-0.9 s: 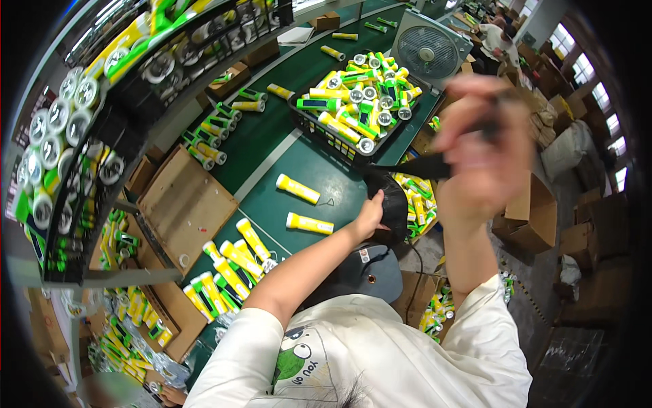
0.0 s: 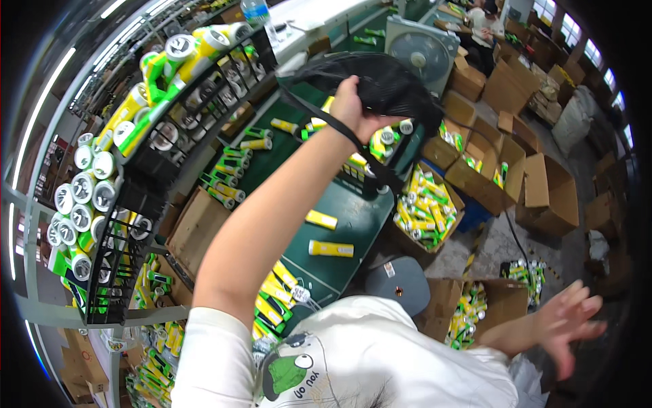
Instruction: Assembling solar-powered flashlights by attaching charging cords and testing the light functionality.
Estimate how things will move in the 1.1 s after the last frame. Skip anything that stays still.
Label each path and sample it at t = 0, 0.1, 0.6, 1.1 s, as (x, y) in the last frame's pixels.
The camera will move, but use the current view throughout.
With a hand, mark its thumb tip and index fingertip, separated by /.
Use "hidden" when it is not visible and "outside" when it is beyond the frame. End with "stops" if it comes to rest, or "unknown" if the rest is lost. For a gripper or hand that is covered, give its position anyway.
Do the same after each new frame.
black waist bag with strap: (379, 87) (363, 116) (347, 210) (341, 204)
left hand: (356, 75)/(387, 77) (348, 103)/(374, 106) (335, 191)/(347, 199) (331, 196)/(327, 202)
right hand: (557, 373)/(594, 327) (596, 336)/(588, 328) (440, 319)/(437, 324) (481, 190)/(475, 179)

